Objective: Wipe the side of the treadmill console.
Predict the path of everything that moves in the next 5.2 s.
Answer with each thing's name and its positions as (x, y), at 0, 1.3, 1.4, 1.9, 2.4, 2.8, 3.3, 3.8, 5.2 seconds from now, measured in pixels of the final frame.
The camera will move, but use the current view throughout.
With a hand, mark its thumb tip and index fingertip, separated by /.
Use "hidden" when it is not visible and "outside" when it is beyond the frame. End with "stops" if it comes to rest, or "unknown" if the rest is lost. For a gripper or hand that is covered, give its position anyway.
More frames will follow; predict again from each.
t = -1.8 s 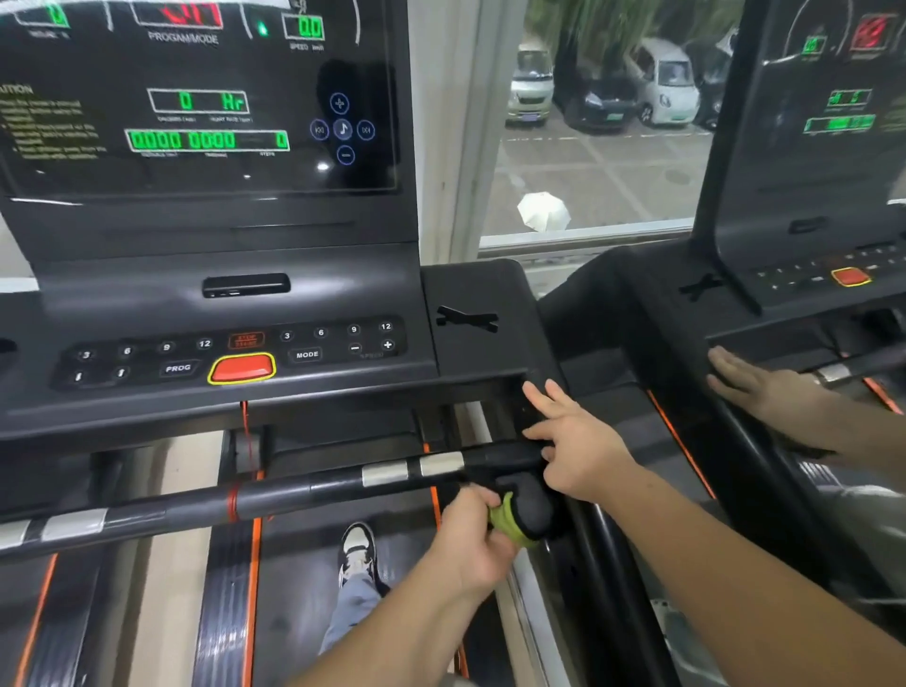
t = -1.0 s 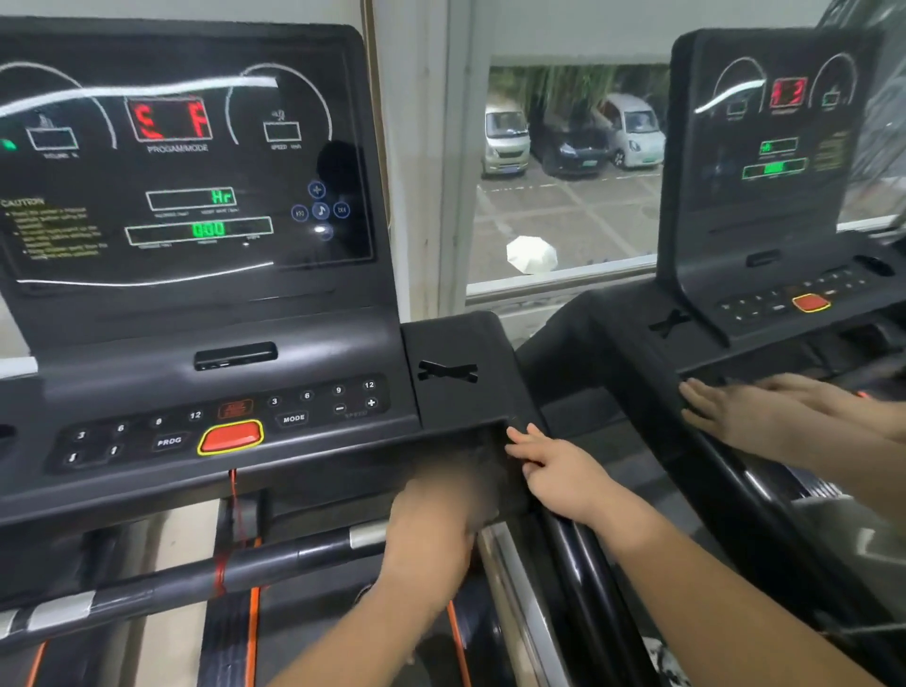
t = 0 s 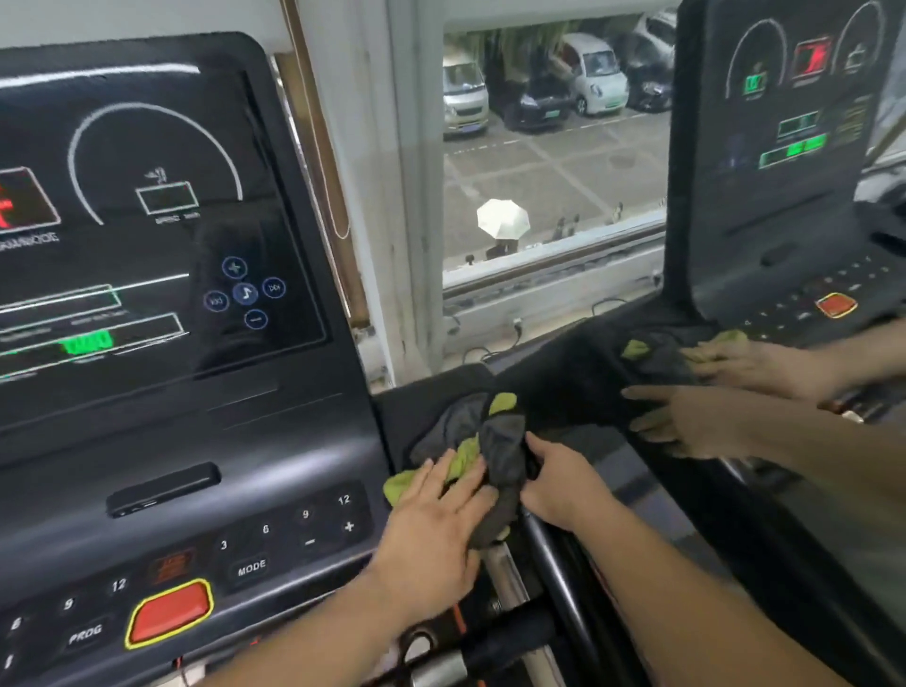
grey and green cleaning cloth: (470, 453) (463, 442) (468, 441) (469, 469) (476, 478) (475, 500) (464, 531) (479, 497) (468, 507)
left hand: (472, 564)/(484, 505) (488, 522)/(497, 459) (479, 511)/(500, 442) (480, 544)/(492, 464) (503, 508)/(484, 453) (466, 528)/(473, 505) (491, 514)/(487, 486) (481, 508)/(474, 483) (461, 524)/(476, 487)

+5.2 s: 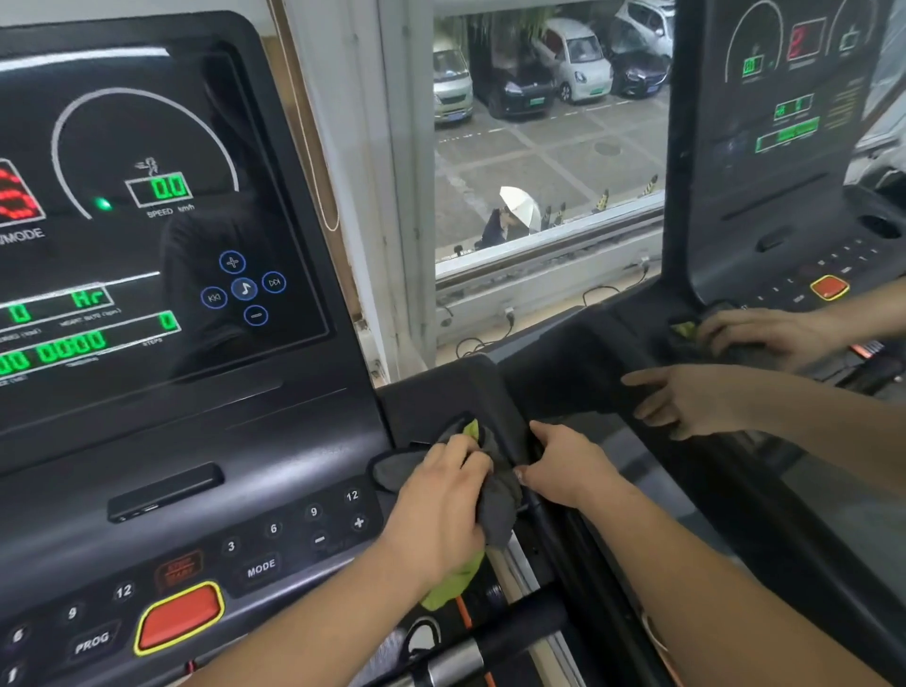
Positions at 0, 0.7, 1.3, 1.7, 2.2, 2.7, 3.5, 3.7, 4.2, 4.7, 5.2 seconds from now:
grey and green cleaning cloth: (478, 499) (465, 394) (475, 412) (499, 407) (588, 551) (627, 633) (548, 588) (589, 643) outside (585, 653) (626, 649)
left hand: (473, 516)/(485, 478) (506, 441)/(501, 388) (507, 468)/(499, 424) (540, 458)/(541, 430) (667, 629)/(635, 606) outside/(706, 673) (518, 615)/(550, 577) (552, 626)/(565, 570) (560, 636)/(580, 582) (560, 630)/(587, 582) (545, 667)/(577, 622)
right hand: (512, 468)/(531, 417) (518, 470)/(524, 425) (522, 473)/(529, 425) (617, 496)/(596, 517) (709, 646)/(705, 665) (695, 681)/(690, 594) (531, 524)/(577, 474) (588, 617)/(635, 569) (600, 656)/(665, 610) (587, 623)/(651, 591) (606, 647)/(642, 657)

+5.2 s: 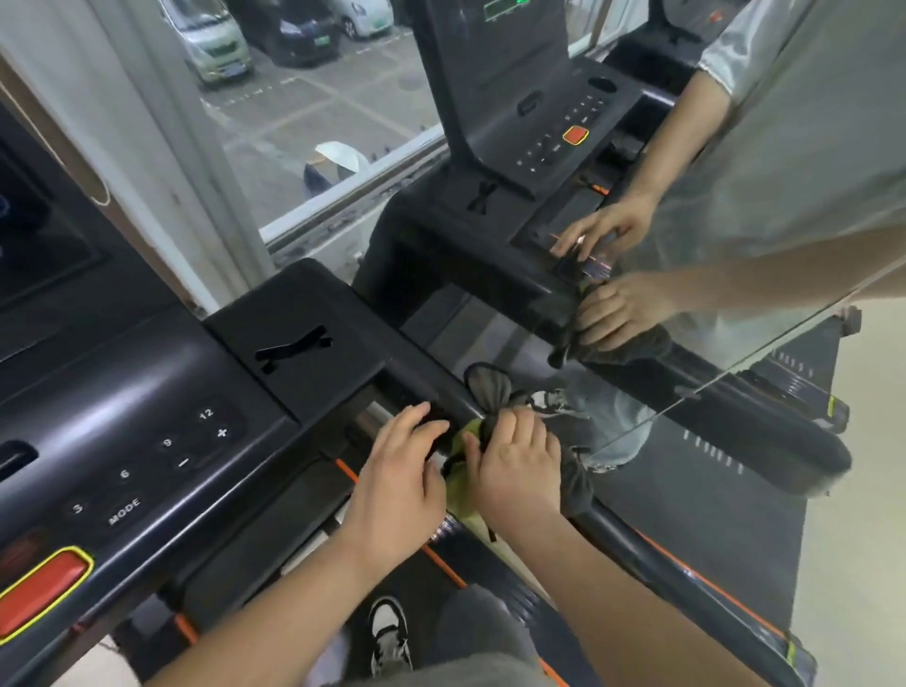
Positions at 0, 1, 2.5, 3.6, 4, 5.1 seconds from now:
grey and green cleaning cloth: (488, 432) (532, 523) (708, 673) (516, 493) outside (516, 490)
left hand: (427, 466)/(441, 423) (520, 610)/(536, 571) (616, 621)/(636, 622) (510, 564)/(522, 555) (693, 678)/(696, 684) (556, 482)/(500, 503)
right hand: (472, 435)/(503, 435) (528, 484)/(553, 461) (707, 633)/(713, 587) (513, 465)/(529, 450) (759, 646)/(722, 620) (644, 516)/(641, 539)

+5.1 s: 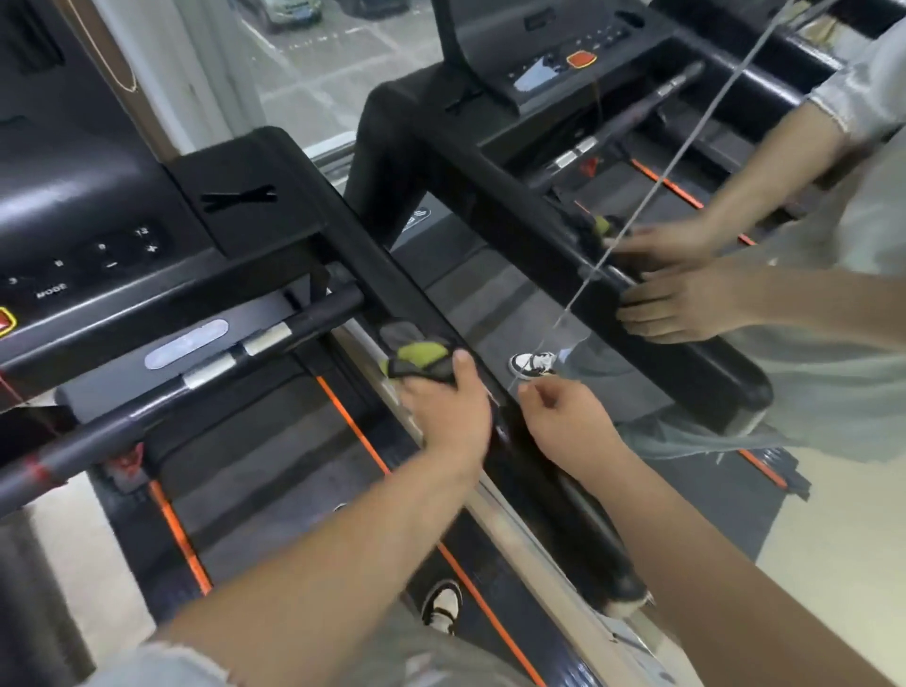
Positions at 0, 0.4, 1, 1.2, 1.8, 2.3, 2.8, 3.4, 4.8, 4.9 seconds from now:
grey and green cleaning cloth: (419, 356) (460, 409) (436, 359) (535, 413) (617, 545) (498, 382) (412, 291) (470, 325) (449, 367) (510, 446)
left hand: (454, 349)/(406, 371) (517, 435)/(467, 419) (491, 399)/(441, 370) (559, 490)/(560, 441) (634, 652)/(647, 613) (525, 446)/(524, 415) (397, 332)/(416, 304) (499, 339)/(470, 345) (480, 378)/(429, 357) (565, 477)/(532, 424)
right hand: (524, 385)/(522, 411) (510, 358)/(522, 412) (538, 360)/(515, 398) (591, 419)/(596, 452) (750, 553)/(729, 598) (694, 504)/(673, 527) (567, 398)/(558, 411) (641, 466)/(626, 477) (591, 433)/(596, 479) (596, 426)/(600, 476)

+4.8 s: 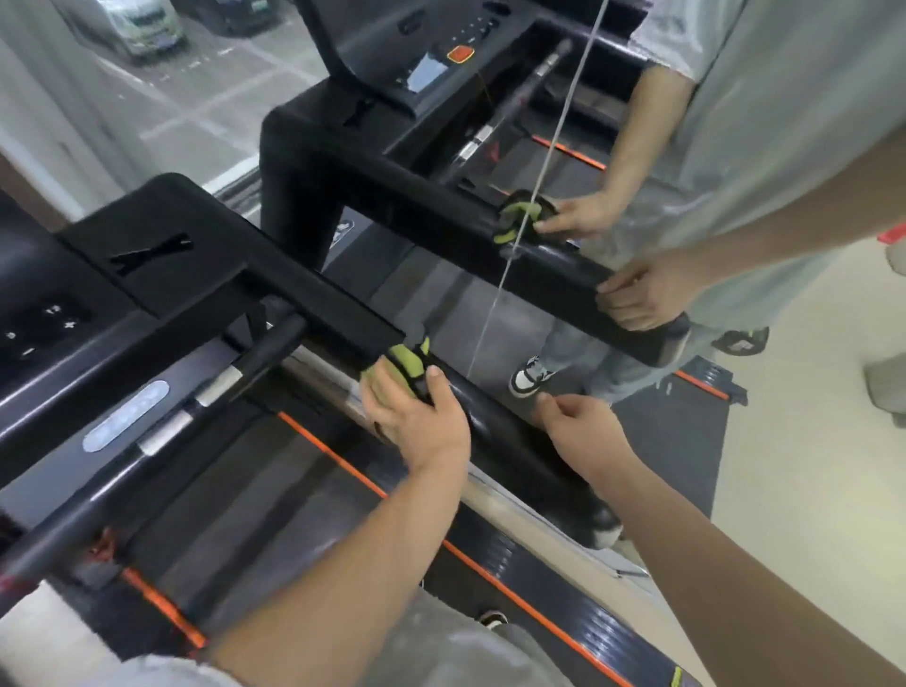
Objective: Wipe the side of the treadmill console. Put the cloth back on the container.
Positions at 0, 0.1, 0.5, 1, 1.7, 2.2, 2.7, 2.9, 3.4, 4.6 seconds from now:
grey and green cleaning cloth: (405, 368) (478, 425) (370, 315) (687, 616) outside outside outside outside hidden hidden
left hand: (436, 371)/(385, 364) (532, 438)/(492, 400) (408, 335)/(386, 308) (710, 642)/(716, 604) outside outside outside outside unknown
right hand: (545, 394)/(558, 433) (548, 387)/(561, 429) (584, 400)/(576, 438) (747, 518)/(753, 565) outside outside unknown

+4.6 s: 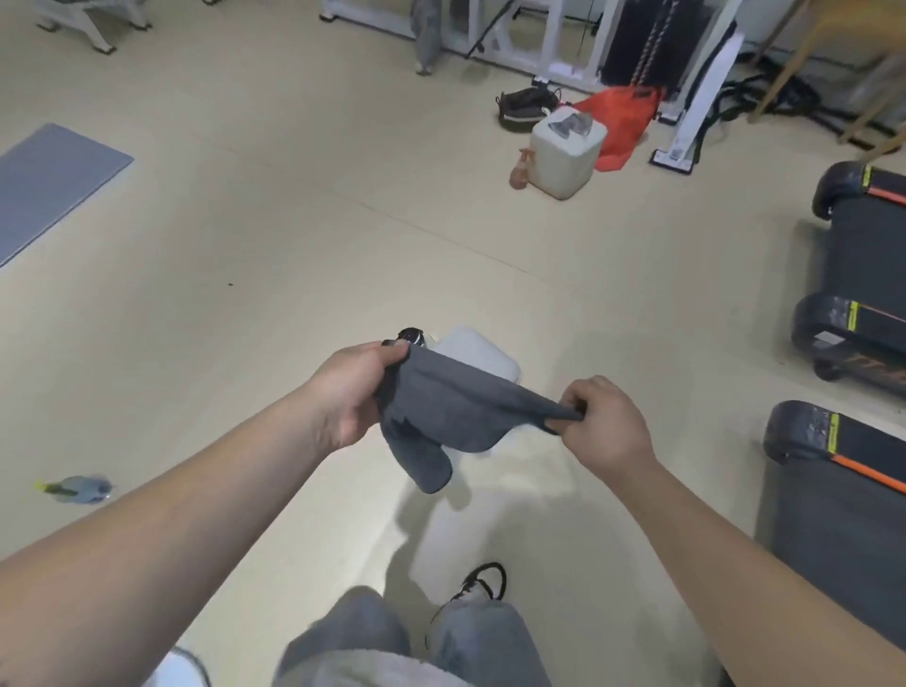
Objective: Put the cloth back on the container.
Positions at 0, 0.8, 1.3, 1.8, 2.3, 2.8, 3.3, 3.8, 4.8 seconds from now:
grey and green cleaning cloth: (453, 407) (467, 344) (464, 354) (458, 346) (470, 343) (462, 356) (460, 376) (460, 379) (480, 382)
left hand: (407, 347)/(416, 355) (437, 326)/(433, 325) (433, 340)/(432, 342) (435, 325)/(429, 326) (426, 308)/(430, 307) (421, 340)/(422, 344) (427, 348)/(422, 345) (435, 370)/(415, 354) (462, 367)/(465, 362)
right hand: (557, 423)/(566, 421) (528, 341)/(524, 336) (524, 345)/(516, 352) (500, 336)/(509, 331) (524, 329)/(522, 332) (499, 369)/(503, 370) (498, 369)/(503, 363) (489, 385)/(499, 379) (501, 373)/(507, 381)

